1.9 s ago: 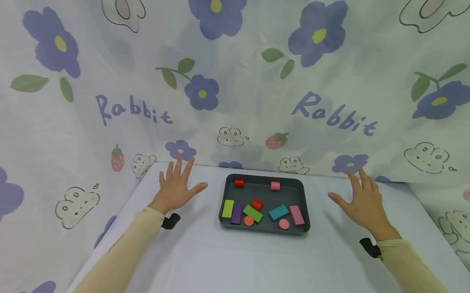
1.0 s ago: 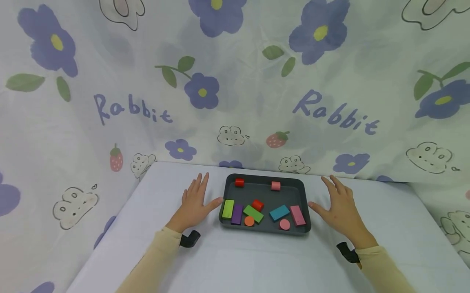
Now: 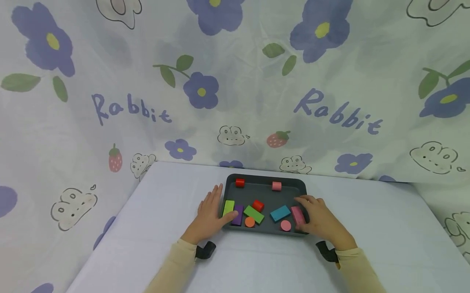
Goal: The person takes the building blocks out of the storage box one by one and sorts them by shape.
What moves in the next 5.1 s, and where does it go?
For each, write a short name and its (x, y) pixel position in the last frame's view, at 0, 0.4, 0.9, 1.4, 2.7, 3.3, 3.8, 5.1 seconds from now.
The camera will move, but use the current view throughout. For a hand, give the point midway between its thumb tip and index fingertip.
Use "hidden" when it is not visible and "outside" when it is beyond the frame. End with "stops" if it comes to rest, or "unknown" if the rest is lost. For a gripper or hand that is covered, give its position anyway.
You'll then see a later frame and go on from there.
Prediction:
pink rectangular block: (298, 216) (298, 216) (298, 216) (298, 215) (307, 199) (314, 193) (319, 192) (319, 197)
left hand: (220, 199) (223, 203) (227, 206) (227, 209) unknown
right hand: (289, 215) (289, 218) (290, 218) (289, 217) (299, 200) (306, 193) (312, 192) (312, 198)

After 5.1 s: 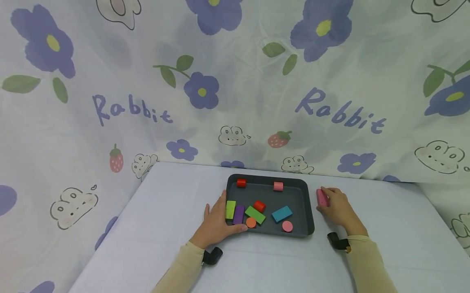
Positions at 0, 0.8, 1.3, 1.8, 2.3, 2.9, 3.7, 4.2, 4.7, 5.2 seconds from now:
right hand: (314, 199) (315, 200) (313, 195) (309, 192) (296, 193) (282, 198) (273, 209) (274, 213) stops

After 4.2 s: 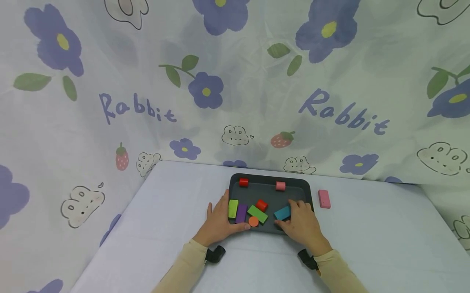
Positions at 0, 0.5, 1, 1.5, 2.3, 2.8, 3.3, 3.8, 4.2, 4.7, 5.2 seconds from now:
blue rectangular block: (283, 212) (283, 213) (283, 212) (284, 209) (292, 203) (299, 202) (307, 199) (316, 200) (325, 199) (332, 199) (337, 199)
right hand: (276, 213) (277, 215) (278, 214) (278, 211) (285, 205) (293, 202) (301, 200) (311, 200) (320, 201) (325, 201) (330, 201)

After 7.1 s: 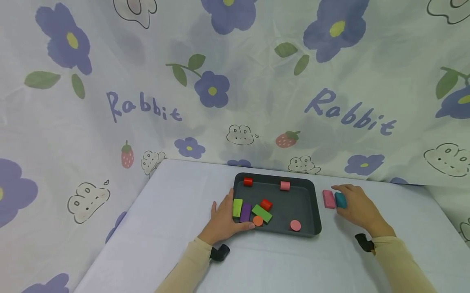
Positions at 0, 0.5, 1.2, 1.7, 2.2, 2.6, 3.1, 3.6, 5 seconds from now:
green rectangular block: (261, 213) (261, 213) (261, 213) (261, 213) (261, 213) (262, 212) (261, 214) (262, 213) (276, 208)
red cylinder block: (266, 204) (266, 204) (266, 204) (266, 204) (263, 202) (262, 198) (257, 196) stops
right hand: (329, 201) (317, 195) (290, 199) (269, 210) (259, 215) (256, 215) (253, 216) (254, 216) (268, 210)

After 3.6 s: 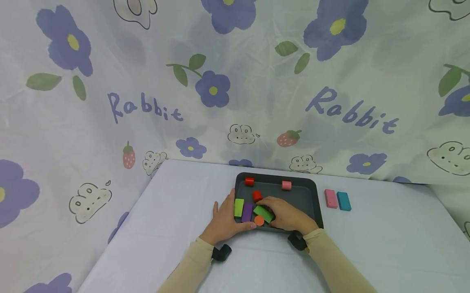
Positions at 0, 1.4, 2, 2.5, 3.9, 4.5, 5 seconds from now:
green rectangular block: (264, 213) (278, 208) (289, 204) (298, 200) (336, 195) (349, 196) (357, 197)
right hand: (255, 216) (269, 210) (282, 205) (291, 201) (328, 197) (341, 198) (350, 200)

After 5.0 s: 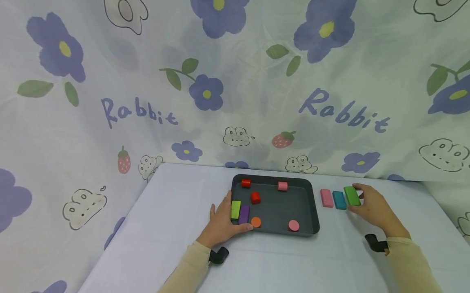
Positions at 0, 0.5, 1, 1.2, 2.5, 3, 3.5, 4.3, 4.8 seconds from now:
right hand: (345, 199) (346, 201) (347, 203) (347, 203) (346, 203) (342, 197) (327, 194) (296, 196) (275, 200)

